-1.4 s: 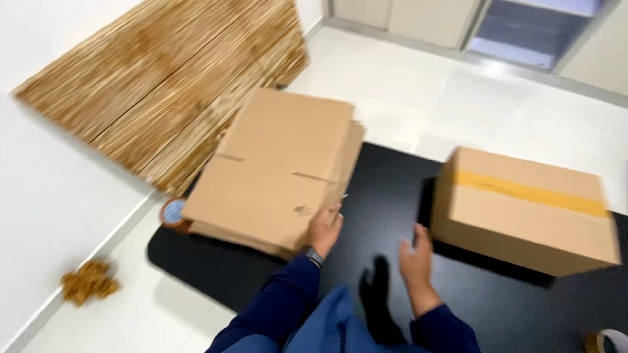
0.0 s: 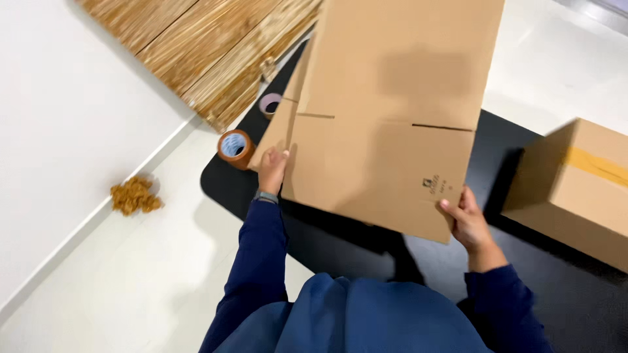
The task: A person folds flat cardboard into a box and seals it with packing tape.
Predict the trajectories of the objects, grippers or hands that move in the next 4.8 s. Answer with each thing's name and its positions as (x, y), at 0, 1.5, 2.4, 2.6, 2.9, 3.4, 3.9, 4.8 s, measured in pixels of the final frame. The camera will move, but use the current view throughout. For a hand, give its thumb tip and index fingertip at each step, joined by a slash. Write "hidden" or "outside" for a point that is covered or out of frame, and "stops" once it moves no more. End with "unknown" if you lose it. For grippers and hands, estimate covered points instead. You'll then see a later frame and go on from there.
brown cardboard box: (388, 113) outside outside outside outside outside outside outside
left hand: (286, 150)/(272, 146) outside outside/(574, 320) outside outside outside outside outside/(599, 310)
right hand: (441, 198)/(450, 190) outside outside outside outside outside outside outside

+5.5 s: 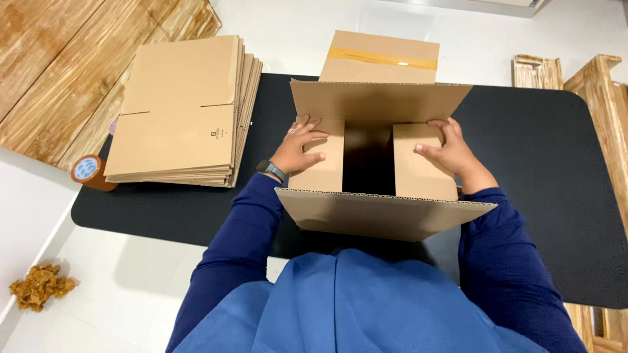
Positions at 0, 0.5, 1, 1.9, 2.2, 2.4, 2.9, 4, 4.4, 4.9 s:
brown cardboard box: (378, 160) (375, 159) (373, 158) (367, 155) (365, 168) (369, 170) (373, 166) stops
yellow-brown packing tape roll: (462, 176) (462, 176) (462, 176) (462, 176) (462, 176) (462, 176) (462, 176) (472, 134) (366, 151) (356, 151)
left hand: (326, 158)/(329, 137) (250, 218)/(276, 179) (297, 195)/(298, 184) (305, 186)/(286, 160) (306, 184)/(281, 155) (309, 186)/(304, 145) (367, 181)/(358, 155) (358, 183)/(351, 154) (361, 170)/(331, 130) (350, 166)/(349, 158)
right hand: (417, 148)/(430, 124) (511, 225)/(474, 191) (468, 197)/(446, 198) (409, 117)/(421, 86) (405, 158)/(415, 144) (399, 173)/(405, 161) (448, 166)/(443, 160) (476, 149)/(479, 136) (373, 170)/(380, 161) (453, 152)/(457, 133)

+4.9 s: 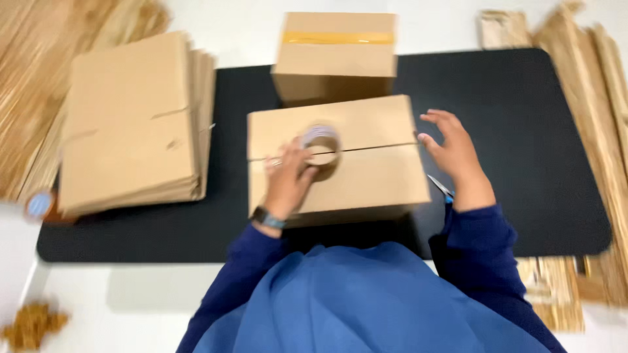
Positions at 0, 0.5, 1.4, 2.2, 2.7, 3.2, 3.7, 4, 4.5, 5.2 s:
yellow-brown packing tape roll: (320, 150) (318, 150) (309, 138) (289, 145) (283, 148) stops
blue-handled scissors: (444, 192) (439, 198) (359, 137) stops
left hand: (315, 169)/(314, 159) (313, 171)/(309, 159) (301, 156)/(298, 150) (295, 163)/(284, 171) (302, 164)/(284, 172) (300, 164)/(283, 173) (306, 165)/(289, 173) stops
right hand: (421, 136)/(422, 116) (435, 208)/(447, 197) (320, 173)/(325, 109) (304, 162)/(296, 141) (306, 158)/(303, 149) (308, 158)/(309, 158) (304, 164)/(298, 148) (299, 165)/(291, 155) stops

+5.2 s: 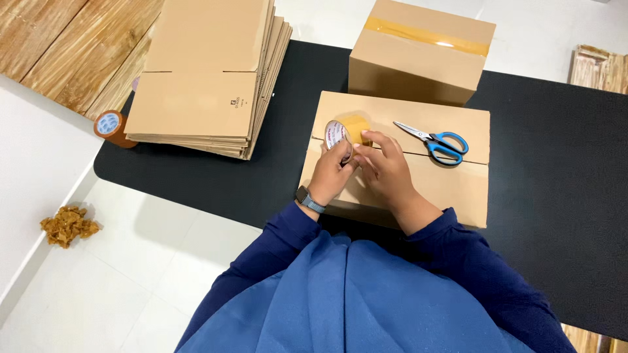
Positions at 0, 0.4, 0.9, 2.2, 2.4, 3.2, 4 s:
yellow-brown packing tape roll: (347, 135) (347, 136) (346, 136) (343, 137) (340, 136) (346, 149) (348, 150)
left hand: (362, 158)/(348, 161) (366, 157)/(350, 162) (364, 159)/(349, 161) (347, 151)/(341, 140) (344, 150)/(337, 147) (344, 150)/(342, 154) (351, 154)/(346, 156)
right hand: (357, 156)/(355, 147) (358, 154)/(365, 144) (357, 147)/(357, 148) (359, 147)/(359, 127) (355, 151)/(355, 131) (351, 160)/(358, 138) (360, 145)/(363, 144)

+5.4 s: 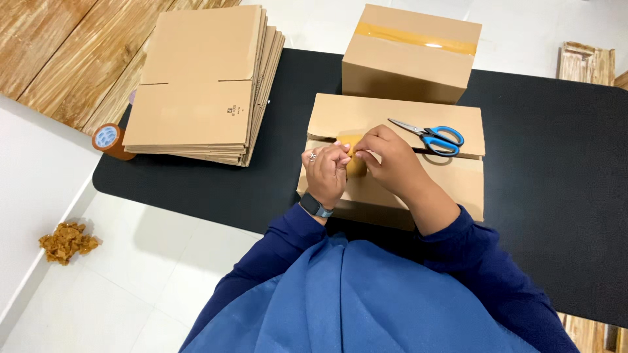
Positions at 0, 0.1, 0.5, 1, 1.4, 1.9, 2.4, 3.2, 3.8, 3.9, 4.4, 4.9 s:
yellow-brown packing tape roll: (351, 156) (351, 156) (351, 157) (348, 173) (343, 168) (342, 168) (340, 140) (343, 129) (335, 128) (340, 128) stops
left hand: (351, 157)/(346, 159) (350, 158)/(346, 157) (367, 171)/(346, 144) (356, 157)/(344, 152) (337, 145)/(334, 144) (332, 149)/(331, 150) (313, 123)/(312, 123) (301, 122)/(300, 122) (299, 130)/(299, 132) (303, 132)/(303, 132) (299, 130)/(299, 130) (305, 138)/(304, 139)
right hand: (359, 154)/(358, 150) (359, 151)/(361, 151) (357, 154)/(361, 155) (353, 153)/(345, 149) (355, 156)/(356, 124) (335, 192)/(356, 168) (349, 164)/(357, 130) (352, 143)/(349, 104) (343, 140)/(343, 98) (353, 137)/(344, 99) (353, 143)/(343, 105) (353, 142)/(341, 105)

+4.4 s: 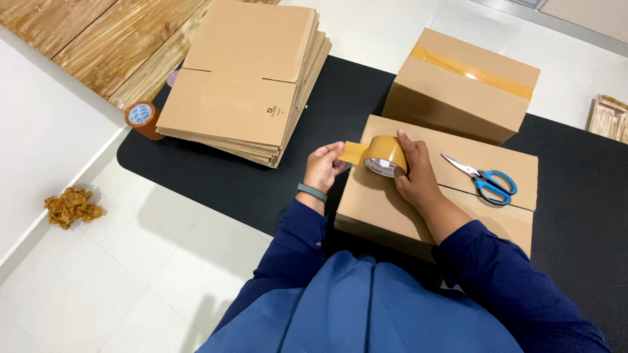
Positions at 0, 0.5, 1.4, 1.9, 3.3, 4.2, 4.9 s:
yellow-brown packing tape roll: (386, 156) (386, 156) (387, 154) (416, 166) (462, 181) (498, 198) (494, 189)
blue-handled scissors: (483, 180) (483, 180) (483, 180) (483, 180) (483, 180) (483, 180) (501, 173)
left hand: (342, 144)/(341, 144) (346, 153)/(343, 153) (380, 192)/(353, 147) (378, 188)/(354, 147) (381, 185)/(380, 141) (388, 177)/(385, 150) (395, 175)/(386, 150)
right hand: (400, 170)/(400, 131) (401, 169)/(398, 131) (396, 169)/(402, 127) (429, 174)/(407, 146) (477, 193)/(475, 162) (516, 207)/(498, 172) (510, 200)/(522, 174)

